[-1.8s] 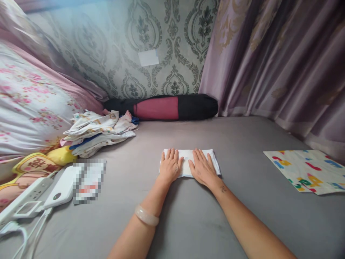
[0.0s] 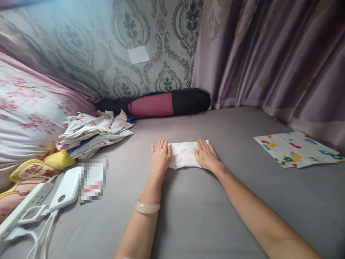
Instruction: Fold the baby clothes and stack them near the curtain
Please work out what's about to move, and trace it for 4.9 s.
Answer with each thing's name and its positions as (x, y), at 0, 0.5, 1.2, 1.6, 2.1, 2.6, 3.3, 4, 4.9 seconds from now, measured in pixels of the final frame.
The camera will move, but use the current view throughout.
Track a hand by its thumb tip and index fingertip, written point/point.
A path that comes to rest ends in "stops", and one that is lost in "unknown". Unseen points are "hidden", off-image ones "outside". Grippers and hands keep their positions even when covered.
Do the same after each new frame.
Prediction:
left hand: (170, 146)/(168, 140) (167, 146)/(169, 142) (163, 148)/(165, 142) (162, 146)/(164, 142) (158, 145)/(160, 142) (156, 145)/(159, 143) (155, 145)/(158, 142) (158, 145)/(161, 143) (162, 146)/(165, 144)
right hand: (196, 149)/(198, 141) (188, 147)/(190, 140) (178, 151)/(180, 142) (177, 151)/(180, 143) (172, 152)/(174, 144) (165, 153)/(167, 144) (163, 152)/(165, 143) (173, 153)/(174, 144) (185, 150)/(189, 142)

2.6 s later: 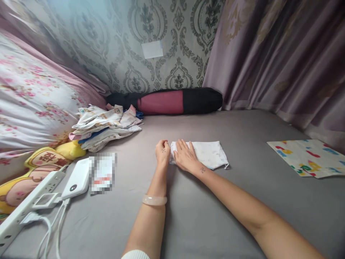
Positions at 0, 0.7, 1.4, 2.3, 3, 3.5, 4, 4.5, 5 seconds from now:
folded white baby garment with blue trim: (197, 154) (197, 154) (197, 154) (197, 154) (197, 154) (199, 155) (201, 156) (217, 154) (278, 148)
left hand: (166, 143)/(168, 141) (165, 143)/(168, 140) (168, 143)/(171, 141) (172, 144)/(174, 143) (173, 144)/(175, 143) (170, 148)/(169, 151) (179, 149)/(174, 153) (195, 144)/(190, 145) (256, 140)/(249, 140)
right hand: (175, 151)/(177, 142) (173, 150)/(175, 142) (183, 152)/(185, 143) (196, 151)/(199, 143) (201, 151)/(206, 144) (227, 148)/(226, 153) (218, 149)/(220, 152) (234, 148)/(235, 151) (311, 145)/(310, 146)

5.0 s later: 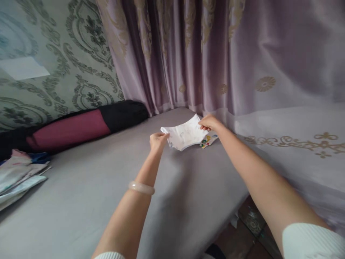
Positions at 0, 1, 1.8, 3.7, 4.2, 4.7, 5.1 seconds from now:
folded white baby garment with blue trim: (185, 135) (207, 130) (204, 132) hidden hidden hidden (195, 133)
right hand: (199, 125)/(199, 126) (212, 111)/(213, 117) (211, 122)/(215, 119) (153, 168)/(151, 167) (147, 175)/(147, 171) stops

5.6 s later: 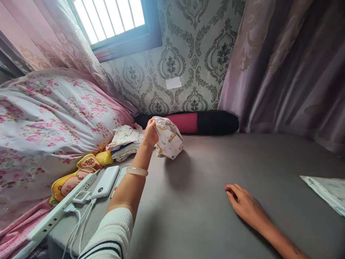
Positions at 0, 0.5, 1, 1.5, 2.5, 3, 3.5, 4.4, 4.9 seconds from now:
lion-print long-sleeved baby shirt: (168, 138) (199, 147) (221, 169) (235, 172) (207, 159) (206, 158) (212, 131) (207, 159) (218, 149)
left hand: (157, 119)/(155, 120) (192, 121)/(192, 123) (208, 138)/(207, 139) (233, 173)/(221, 168) (175, 139)/(172, 134) (171, 123)/(171, 123) (182, 110)/(182, 111) (186, 124)/(183, 126) (187, 128)/(185, 127)
right hand: (228, 192)/(226, 194) (219, 146)/(217, 142) (235, 142)/(232, 141) (246, 141)/(245, 143) (242, 146)/(237, 140) (251, 129)/(244, 127) (251, 106)/(244, 106) (245, 129)/(242, 133) (250, 130)/(246, 132)

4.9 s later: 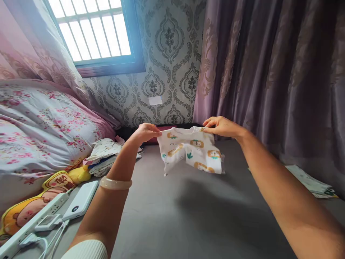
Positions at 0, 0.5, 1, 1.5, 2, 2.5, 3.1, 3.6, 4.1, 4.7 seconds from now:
lion-print long-sleeved baby shirt: (188, 148) (186, 152) (183, 144) (184, 147) (182, 166) (183, 202) (185, 190) (186, 183) stops
left hand: (166, 134)/(165, 134) (165, 133)/(163, 133) (163, 126)/(161, 128) (157, 124)/(159, 124) (146, 140)/(150, 136) (145, 145)/(147, 146) (160, 154)/(161, 156) (163, 153)/(163, 155) (165, 152)/(165, 154) (166, 157)/(166, 158)
right hand: (203, 133)/(204, 136) (203, 132)/(204, 135) (202, 125)/(204, 127) (204, 123)/(204, 121) (212, 136)/(209, 131) (204, 146)/(202, 144) (198, 155)/(198, 156) (195, 153)/(196, 155) (194, 152)/(195, 155) (193, 156)/(193, 157)

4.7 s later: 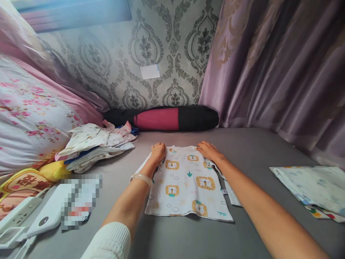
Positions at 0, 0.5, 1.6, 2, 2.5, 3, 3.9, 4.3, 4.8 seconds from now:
left hand: (164, 148)/(165, 148) (170, 148)/(169, 148) (205, 159)/(208, 158) (207, 162)/(209, 156) (209, 163)/(209, 154) (210, 163)/(209, 154) (212, 163)/(209, 154) (215, 165)/(210, 154) (209, 163)/(209, 156)

